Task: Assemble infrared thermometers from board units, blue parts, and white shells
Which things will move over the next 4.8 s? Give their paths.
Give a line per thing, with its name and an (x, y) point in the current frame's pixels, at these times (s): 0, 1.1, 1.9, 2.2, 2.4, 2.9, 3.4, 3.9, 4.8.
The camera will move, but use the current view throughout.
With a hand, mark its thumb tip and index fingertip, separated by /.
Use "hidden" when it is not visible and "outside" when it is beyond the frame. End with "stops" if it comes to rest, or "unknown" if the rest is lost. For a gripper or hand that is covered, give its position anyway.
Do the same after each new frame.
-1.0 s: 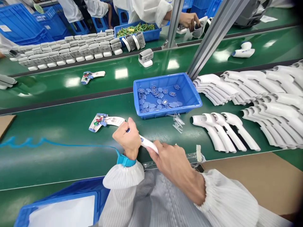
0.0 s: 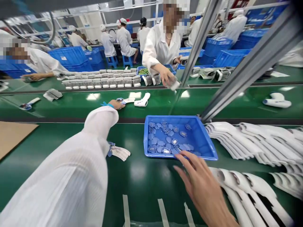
thermometer board unit: (125, 101) (154, 195) (163, 196) (163, 196) (158, 195) (158, 207) (160, 215) outside outside
white shell half: (237, 189) (237, 189) (239, 192) (252, 207) (188, 209) (161, 199) (162, 203) (151, 204) (152, 207)
left hand: (126, 98)/(124, 99) (150, 174)/(151, 178) (148, 170)/(155, 179) (151, 172)/(159, 180) (151, 174)/(161, 178) (163, 205)/(157, 178) (156, 205)/(154, 176) (162, 217)/(159, 206) (165, 212)/(160, 200)
right hand: (182, 167)/(178, 158) (190, 185)/(190, 189) (236, 198)/(245, 202) (245, 218)/(252, 208) (203, 217)/(205, 204) (164, 207)/(168, 210) (162, 214)/(165, 223) (154, 181)/(162, 203) (154, 170)/(159, 191)

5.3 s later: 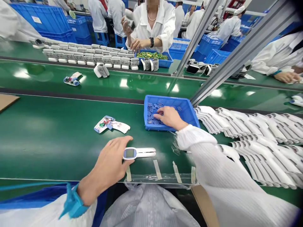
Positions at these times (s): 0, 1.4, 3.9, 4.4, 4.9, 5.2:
thermometer board unit: (137, 153) (145, 143) (188, 86) stops
thermometer board unit: (72, 79) (72, 79) (72, 79) (72, 79) (153, 76) (157, 120)
white shell half: (140, 154) (144, 144) (188, 86) stops
white shell half: (232, 156) (232, 156) (237, 148) (235, 149) (233, 150) (230, 150)
left hand: (134, 157)/(136, 144) (150, 134)/(150, 133) unknown
right hand: (156, 116)/(156, 115) (154, 126)/(149, 123) (237, 157)/(243, 161) unknown

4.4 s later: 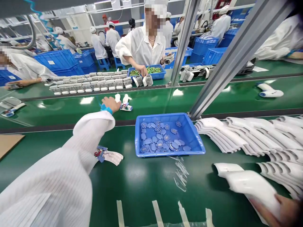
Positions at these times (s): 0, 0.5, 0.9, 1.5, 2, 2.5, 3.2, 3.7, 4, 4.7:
thermometer board unit: (126, 104) (134, 100) (147, 166) (142, 181) (166, 201) (170, 204) (152, 187) (152, 191) (153, 195) (151, 213)
white shell half: (228, 170) (228, 170) (228, 170) (228, 170) (228, 170) (228, 170) (228, 170) (236, 187) (209, 200) (152, 191)
white shell half: (263, 184) (256, 189) (250, 192) stops
left hand: (124, 104)/(121, 101) (139, 98)/(136, 96) (134, 144)/(141, 140) (141, 186)/(136, 182) (162, 202)/(157, 188) (167, 203)/(169, 195) (155, 189)/(149, 176) (148, 184)/(150, 179) (148, 186)/(152, 178) (160, 222)/(154, 205)

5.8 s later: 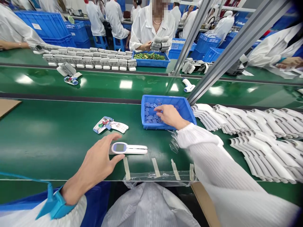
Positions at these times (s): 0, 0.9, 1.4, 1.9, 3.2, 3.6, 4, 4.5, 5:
thermometer board unit: (127, 149) (150, 128) (148, 142) (149, 159) (160, 83) stops
thermometer board unit: (72, 79) (72, 79) (72, 79) (72, 79) hidden hidden (105, 85) (182, 151) (163, 149)
white shell half: (130, 151) (150, 129) (148, 144) (149, 160) (160, 83) stops
small blue plastic cap: hidden (152, 126) (157, 147) (162, 166) hidden hidden hidden hidden hidden
left hand: (123, 153)/(123, 137) (147, 136)/(147, 127) (141, 135)/(139, 144) (133, 144)/(135, 152) unknown
right hand: (157, 114)/(155, 113) (150, 129)/(144, 124) (156, 147)/(152, 144) (154, 151)/(152, 165) (188, 136)/(190, 134) (174, 134)/(172, 134) (186, 152)/(176, 143) (164, 147)/(161, 147) (191, 154)/(192, 147)

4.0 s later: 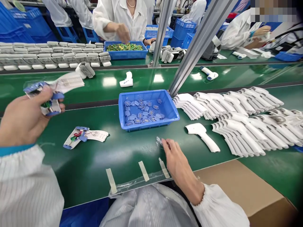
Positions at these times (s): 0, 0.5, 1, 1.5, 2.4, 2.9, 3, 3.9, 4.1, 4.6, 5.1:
thermometer board unit: (53, 92) (129, 170) (132, 163) (133, 163) (123, 167) (123, 165) (127, 165) (99, 148) (108, 144) (121, 144) (130, 160)
white shell half: (202, 134) (202, 134) (202, 134) (199, 132) (126, 164) (126, 163) (130, 163) (103, 146) (111, 142) (122, 143) (132, 160)
small blue plastic cap: hidden hidden hidden hidden hidden hidden hidden (130, 113) (134, 109) (129, 137) hidden
left hand: (55, 89)/(57, 91) (139, 159)/(136, 157) (135, 154)/(133, 156) (133, 152)/(135, 152) (137, 168)/(137, 157) (136, 168)/(132, 164) (135, 167)/(132, 163) (108, 145)/(106, 142) (114, 143)/(115, 139) (124, 145)/(127, 135) (121, 144)/(119, 161)
right hand: (171, 149)/(161, 140) (142, 156)/(140, 155) (176, 150)/(177, 142) (201, 137)/(204, 136) (119, 145)/(130, 157) (123, 142)/(130, 155) (123, 141)/(130, 156) (128, 112)/(129, 111) (134, 109)/(130, 105) (121, 142)/(118, 135) (136, 161)/(134, 157)

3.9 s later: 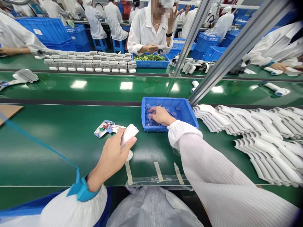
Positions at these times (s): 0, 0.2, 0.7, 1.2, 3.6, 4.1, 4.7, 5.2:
thermometer board unit: (128, 139) (136, 137) (145, 139) (150, 156) (130, 84) stops
thermometer board unit: (108, 128) (108, 128) (108, 128) (108, 128) (108, 128) (120, 134) (144, 151) (152, 151)
white shell half: (128, 139) (135, 137) (146, 139) (151, 157) (130, 84) stops
small blue plastic cap: (151, 115) (157, 112) (156, 133) hidden hidden hidden hidden hidden
left hand: (134, 139)/(131, 136) (140, 137)/(139, 134) (150, 140)/(152, 133) (144, 140)/(140, 155) unknown
right hand: (149, 114)/(150, 113) (157, 112)/(153, 108) (149, 136)/(146, 130) (158, 157)/(154, 154) unknown

